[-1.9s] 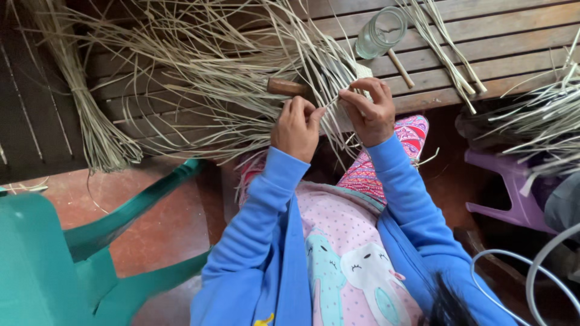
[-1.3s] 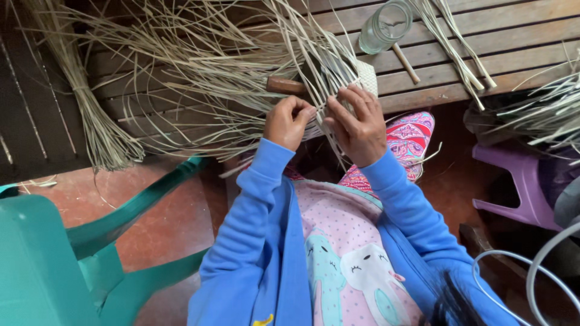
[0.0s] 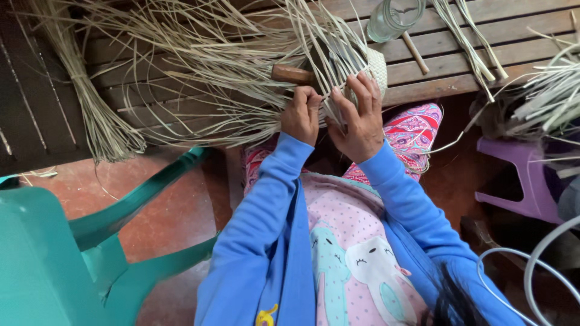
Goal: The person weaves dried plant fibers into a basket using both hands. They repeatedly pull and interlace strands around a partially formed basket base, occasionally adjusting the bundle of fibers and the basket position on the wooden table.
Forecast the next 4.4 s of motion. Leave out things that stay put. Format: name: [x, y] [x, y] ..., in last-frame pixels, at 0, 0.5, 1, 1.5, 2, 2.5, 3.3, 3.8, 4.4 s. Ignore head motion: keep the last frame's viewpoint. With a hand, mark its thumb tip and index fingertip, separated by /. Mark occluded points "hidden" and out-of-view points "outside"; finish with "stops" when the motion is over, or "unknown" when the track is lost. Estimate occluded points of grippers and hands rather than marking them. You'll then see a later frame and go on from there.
left hand: [318, 96]/[315, 98] [322, 105]/[314, 103] [329, 97]/[318, 99] [323, 98]/[316, 93] [322, 97]/[318, 93] [320, 98]/[315, 98] [322, 99]/[314, 102] [327, 99]/[317, 88] [323, 96]/[325, 86]
right hand: [327, 115]/[333, 88] [328, 113]/[333, 90] [328, 112]/[334, 90] [325, 112]/[338, 88] [328, 85]/[328, 84] [335, 103]/[337, 101] [442, 159]/[448, 144] [349, 134]/[343, 129] [325, 89]/[331, 91]

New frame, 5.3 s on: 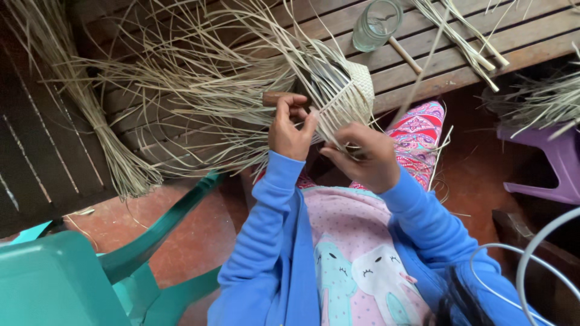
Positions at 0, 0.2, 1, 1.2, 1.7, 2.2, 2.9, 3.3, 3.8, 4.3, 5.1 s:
left hand: [315, 113]/[304, 101] [316, 111]/[307, 95] [317, 114]/[316, 107] [316, 114]/[317, 105] [322, 108]/[311, 97] [323, 106]/[312, 96] [325, 104]/[316, 101] [324, 103]/[308, 73] [328, 99]/[318, 70] [325, 102]/[323, 98] [329, 101]/[318, 65]
right hand: [322, 149]/[328, 145] [329, 129]/[336, 123] [324, 118]/[335, 113] [327, 135]/[337, 136] [330, 127]/[344, 120] [319, 92]/[336, 96] [330, 118]/[343, 117] [345, 128]/[353, 120] [331, 119]/[349, 117] [325, 92]/[335, 90] [339, 120]/[348, 116]

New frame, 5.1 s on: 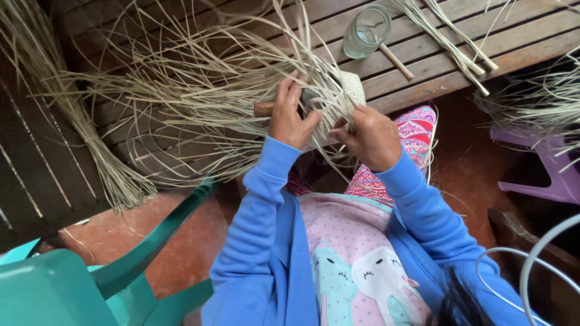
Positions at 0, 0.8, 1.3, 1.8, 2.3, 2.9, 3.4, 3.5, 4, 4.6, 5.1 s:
left hand: [321, 112]/[309, 76] [325, 113]/[314, 93] [320, 112]/[319, 104] [320, 109]/[301, 81] [328, 111]/[314, 78] [325, 106]/[324, 96] [327, 108]/[297, 75] [320, 108]/[299, 72] [334, 107]/[319, 77] [324, 100]/[306, 73] [329, 106]/[325, 99]
right hand: [331, 131]/[340, 127] [326, 116]/[344, 116] [320, 106]/[335, 99] [347, 128]/[362, 115] [331, 101]/[343, 104] [329, 102]/[344, 98] [342, 120]/[358, 123] [345, 124]/[356, 125] [323, 86]/[327, 87] [327, 102]/[339, 96] [344, 115]/[362, 118]

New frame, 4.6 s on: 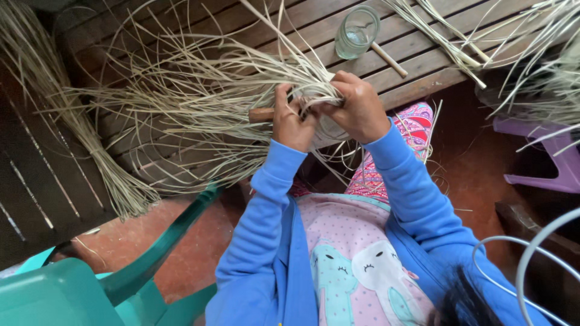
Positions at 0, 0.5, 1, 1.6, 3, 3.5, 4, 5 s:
left hand: [314, 104]/[295, 79] [320, 110]/[315, 103] [322, 105]/[309, 93] [318, 105]/[322, 98] [322, 98]/[327, 92] [328, 99]/[322, 93] [330, 97]/[319, 91] [329, 97]/[319, 88]
right hand: [316, 106]/[328, 100] [332, 118]/[350, 120] [330, 118]/[345, 115] [327, 80]/[342, 67] [331, 74]/[327, 64] [341, 115]/[352, 107] [345, 117]/[358, 119] [339, 116]/[347, 112]

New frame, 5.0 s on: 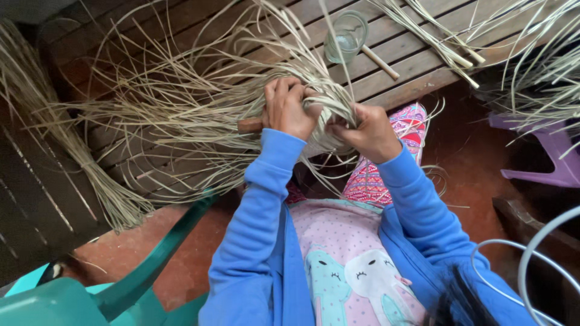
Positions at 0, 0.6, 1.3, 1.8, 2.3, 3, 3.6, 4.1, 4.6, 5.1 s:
partly woven fiber basket: [323, 118] [324, 121] [323, 124] [328, 153] [314, 127] [311, 152] [313, 149] [318, 133] [317, 124] [308, 142]
left hand: [318, 107]/[308, 99] [318, 106]/[313, 101] [322, 104]/[311, 98] [326, 108]/[316, 97] [261, 46]/[257, 40] [142, 155]/[70, 156] unknown
right hand: [327, 129]/[335, 124] [333, 98]/[339, 90] [326, 115]/[334, 102] [299, 190]/[312, 134] [342, 167]/[346, 126] [422, 195]/[442, 153] [328, 101]/[329, 96] [322, 103]/[327, 100] [313, 99]/[324, 92] [271, 153]/[273, 146]

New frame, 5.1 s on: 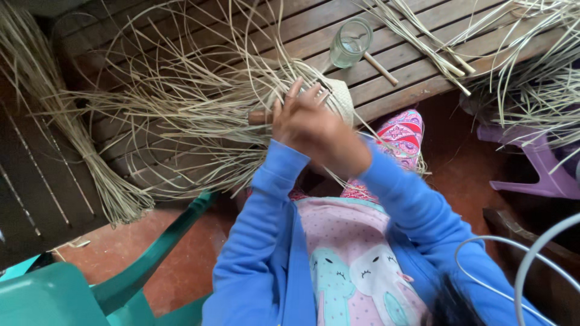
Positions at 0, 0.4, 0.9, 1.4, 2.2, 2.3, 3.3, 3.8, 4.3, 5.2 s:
partly woven fiber basket: [330, 107] [320, 119] [310, 124] [297, 130] [301, 128] [299, 126] [299, 132] [299, 130] [307, 121] [306, 118]
left hand: [325, 111]/[327, 95] [302, 109]/[302, 104] [277, 147]/[263, 137] [183, 194]/[153, 208] [295, 134]/[288, 137] [295, 134]/[288, 137] [292, 132]/[288, 132] [299, 129]/[292, 129] [296, 129]/[288, 117] [297, 127]/[290, 120]
right hand: [287, 129]/[289, 124] [261, 201]/[248, 186] [324, 119]/[319, 104] [296, 153]/[300, 124] [300, 148]/[301, 124] [303, 144]/[303, 123] [302, 169]/[310, 169] [310, 173]/[315, 172] [307, 145]/[313, 141] [306, 146]/[308, 142]

